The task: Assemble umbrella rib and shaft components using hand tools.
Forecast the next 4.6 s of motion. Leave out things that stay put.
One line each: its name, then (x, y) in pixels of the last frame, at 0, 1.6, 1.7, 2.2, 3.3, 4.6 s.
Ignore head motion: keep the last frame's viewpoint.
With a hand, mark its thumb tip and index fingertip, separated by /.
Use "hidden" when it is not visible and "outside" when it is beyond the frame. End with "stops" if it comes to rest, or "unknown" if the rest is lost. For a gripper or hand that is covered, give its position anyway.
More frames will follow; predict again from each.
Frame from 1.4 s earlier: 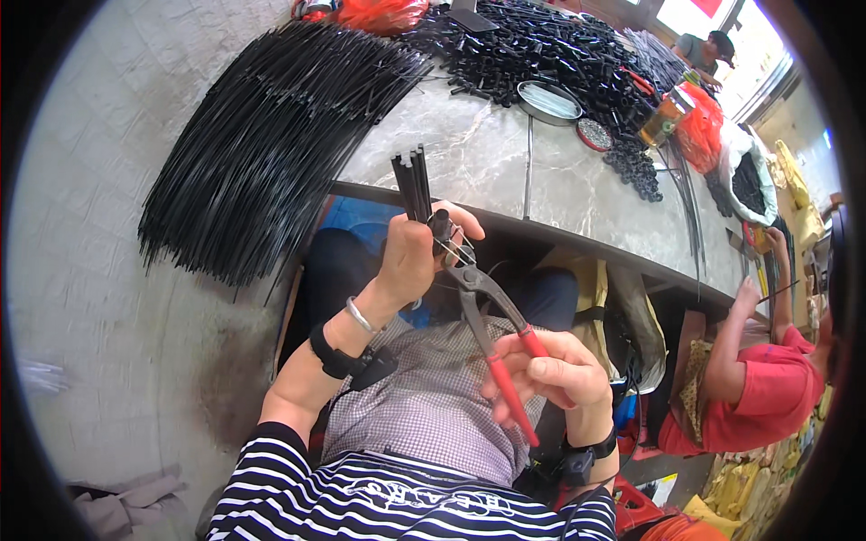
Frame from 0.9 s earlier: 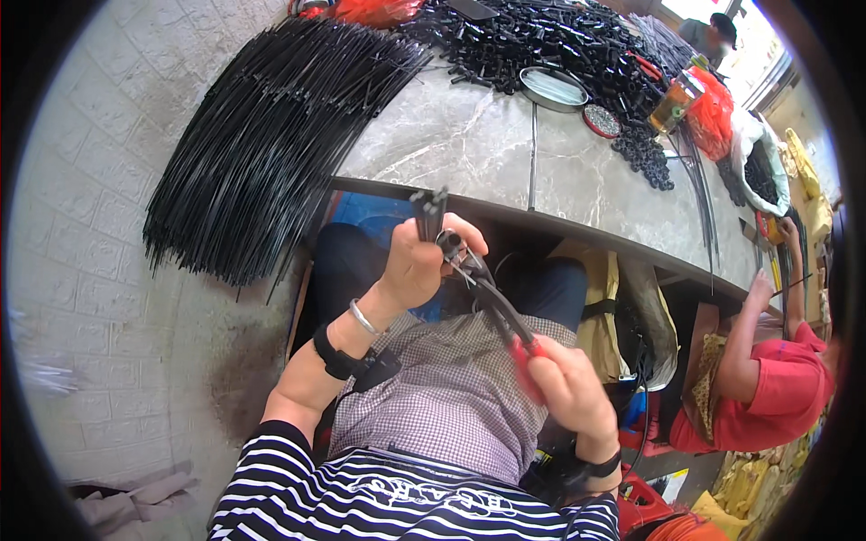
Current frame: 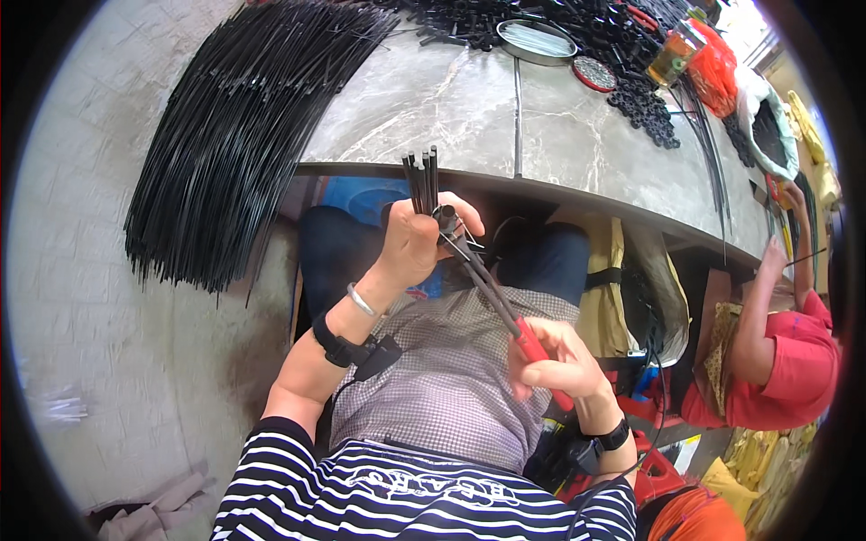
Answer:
red-handled pincers: (506, 314) (499, 298) (494, 305) (505, 306) (576, 154) (576, 154)
bundle of black umbrella ribs: (425, 206) (420, 208) (415, 202) (422, 205) (440, 221) (456, 188)
left hand: (421, 230)/(473, 230) (421, 231)/(461, 243) (413, 222)/(468, 235) (420, 224)/(471, 231) (355, 215)/(507, 288) (468, 207)/(456, 183)
right hand: (516, 368)/(512, 351) (507, 330)/(511, 294) (496, 339)/(502, 313) (520, 344)/(507, 342) (428, 343)/(417, 302) (476, 169)/(442, 139)

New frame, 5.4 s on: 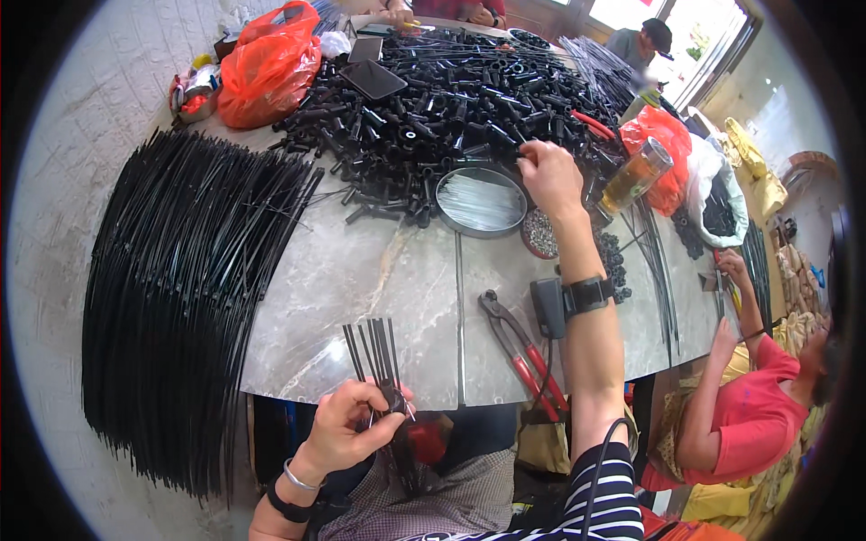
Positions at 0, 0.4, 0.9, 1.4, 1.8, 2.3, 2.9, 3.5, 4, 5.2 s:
bundle of black umbrella ribs: (390, 406) (397, 407) (393, 420) (394, 463) (395, 479) (408, 475) (414, 478) (417, 479) (420, 484) (432, 490)
black plastic umbrella runner: hidden hidden (488, 163) (483, 444) (421, 477) (431, 469) (432, 492) (442, 501) (440, 498) (449, 439)
left hand: (393, 418)/(379, 406) (399, 419)/(386, 404) (394, 423)/(381, 415) (401, 453)/(385, 436) (415, 469)/(385, 415) (426, 458)/(407, 415) (430, 466)/(408, 437) (437, 472)/(419, 445) (435, 479)/(425, 455) (431, 469)/(438, 429)
right hand: (522, 159)/(522, 153) (496, 137)/(506, 125) (519, 175)/(503, 156) (536, 445)/(528, 419) (457, 468)/(459, 442) (455, 455)/(445, 434) (447, 482)/(436, 467) (457, 489)/(455, 473) (453, 487)/(439, 474) (436, 487)/(443, 444)

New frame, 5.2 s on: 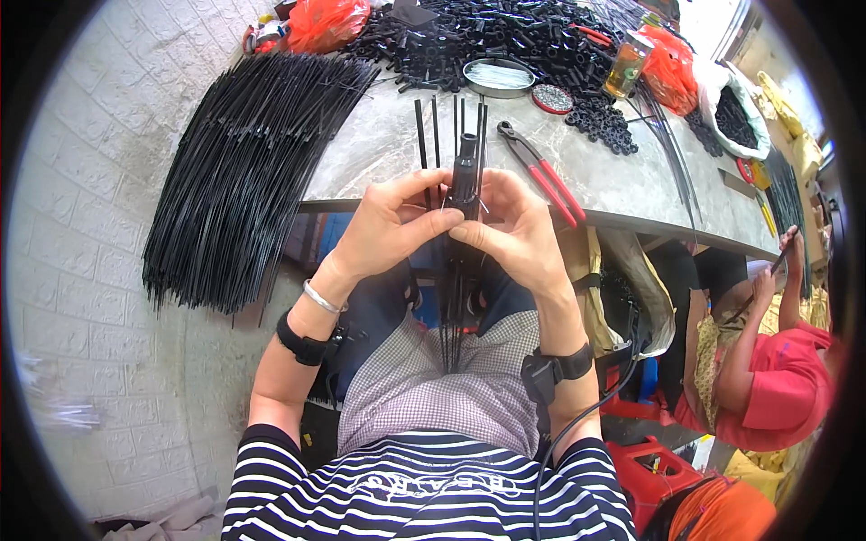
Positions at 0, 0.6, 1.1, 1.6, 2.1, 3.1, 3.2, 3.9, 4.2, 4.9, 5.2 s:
bundle of black umbrella ribs: (452, 246) (443, 244) (448, 240) (448, 240) (447, 243) (442, 255) (440, 256) (465, 256) (477, 262) (469, 248) (461, 257)
black plastic umbrella runner: (464, 179) (447, 181) (444, 179) (438, 179) (441, 174) (424, 191) (424, 191) (450, 204) (457, 203) (445, 173) (435, 172)
left hand: (451, 217)/(456, 177) (442, 222)/(453, 191) (441, 215)/(453, 189) (438, 211)/(452, 188) (438, 210)/(449, 184) (433, 232)/(443, 203) (436, 236)/(445, 207) (463, 262)/(463, 212) (466, 257)/(467, 202) (441, 217)/(430, 176) (437, 216)/(429, 177)
right hand: (453, 227)/(460, 190) (454, 229)/(461, 213) (462, 229)/(463, 213) (457, 227)/(458, 214) (447, 220)/(464, 217) (437, 241)/(450, 217) (440, 242)/(454, 209) (454, 271)/(447, 236) (459, 272)/(468, 252) (439, 246)/(467, 246) (460, 248)/(485, 219)

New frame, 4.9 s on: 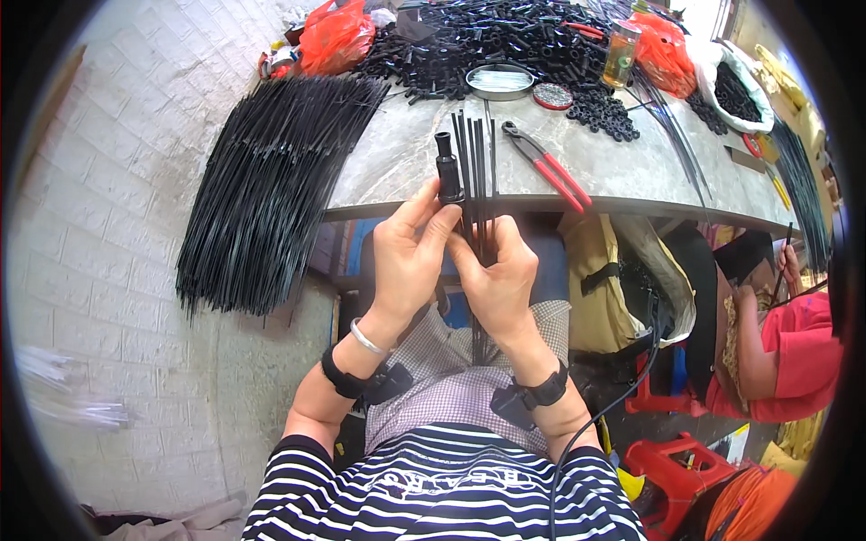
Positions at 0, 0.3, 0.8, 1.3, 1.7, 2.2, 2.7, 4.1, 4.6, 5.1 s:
bundle of black umbrella ribs: (478, 237) (471, 245) (467, 250) (458, 246) (452, 249) (449, 251) (421, 257) (406, 255) stops
black plastic umbrella runner: (449, 170) (440, 170) (442, 183) (430, 181) (425, 180) (418, 189) (416, 187) (396, 191) stops
left hand: (449, 210)/(437, 175) (445, 208)/(436, 176) (441, 220)/(441, 187) (432, 221)/(429, 187) (424, 217)/(423, 188) (421, 222)/(431, 198) (413, 227)/(427, 200) (388, 213)/(416, 192) (387, 211)/(423, 192) (379, 213)/(417, 189)
right hand: (451, 237)/(476, 235) (468, 236)/(490, 208) (460, 230)/(463, 225) (451, 226)/(452, 216) (440, 221)/(448, 217) (429, 236)/(442, 220) (437, 245)/(431, 231) (417, 235)/(422, 216) (422, 234)/(423, 221) (418, 232)/(423, 226)

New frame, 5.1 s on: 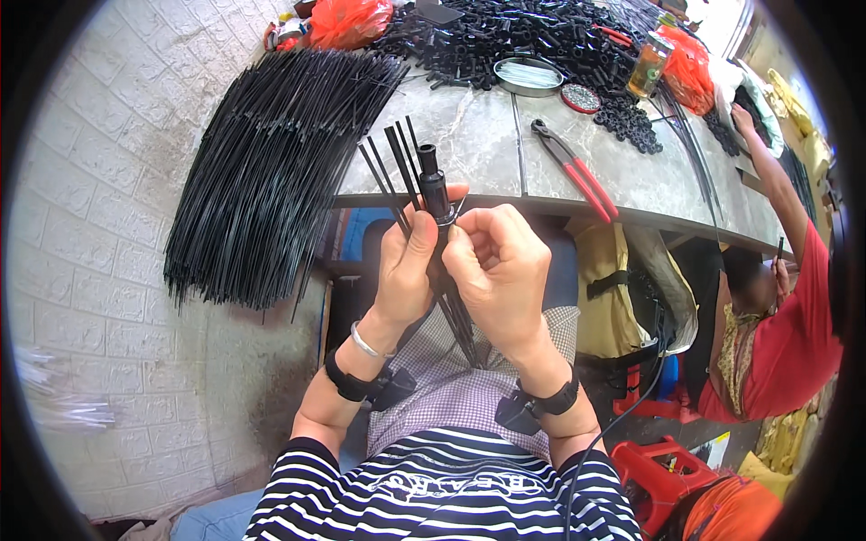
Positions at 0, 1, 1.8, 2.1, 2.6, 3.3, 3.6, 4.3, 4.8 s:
bundle of black umbrella ribs: (436, 257) (426, 253) (425, 251) (429, 250) (419, 243) (335, 246) (352, 232) (423, 205) (396, 215)
black plastic umbrella runner: (434, 188) (421, 182) (409, 201) (411, 202) (405, 204) (276, 149) (247, 143) (428, 193) (393, 205)
left hand: (418, 210)/(456, 185) (405, 204)/(445, 195) (373, 189)/(467, 189) (373, 187)/(464, 182) (370, 192)/(467, 199) (255, 134)/(325, 142) (216, 129)/(291, 118) (374, 184)/(477, 157) (361, 210)/(451, 179)
right hand: (455, 232)/(462, 227) (445, 223)/(449, 216) (438, 232)/(441, 220) (436, 247)/(435, 235) (438, 249)/(440, 235) (552, 235)/(542, 226) (540, 260)/(532, 254) (464, 227)/(469, 204) (557, 187)/(571, 159)

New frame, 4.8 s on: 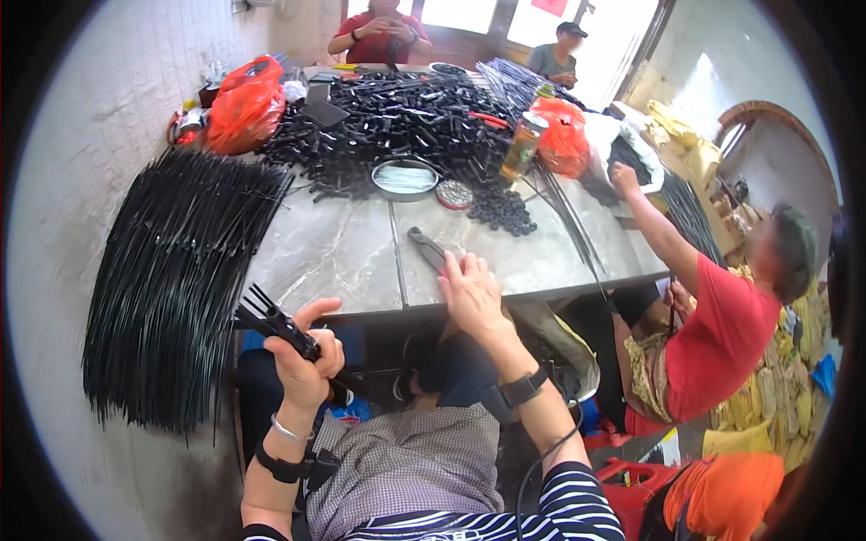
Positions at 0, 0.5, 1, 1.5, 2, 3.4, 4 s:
red-handled pincers: (441, 265) (437, 356) (409, 390) (394, 394) (386, 387) (453, 283) (453, 283)
bundle of black umbrella ribs: (295, 344) (308, 314) (317, 332) (304, 320) (295, 308) (328, 328) (342, 354)
black plastic umbrella runner: (291, 334) (312, 304) (326, 327) (317, 318) (308, 308) (343, 325) (359, 356)
left hand: (264, 345)/(339, 302) (278, 306)/(362, 279) (284, 337)/(375, 307) (283, 334)/(369, 308) (270, 310)/(343, 310) (310, 331)/(368, 324) (339, 382)/(359, 334)
right hand: (440, 283)/(451, 255) (462, 379)/(434, 363) (449, 406)/(418, 403) (409, 422)/(405, 422) (409, 411)/(388, 391) (366, 350)/(367, 333) (376, 363)/(375, 363)

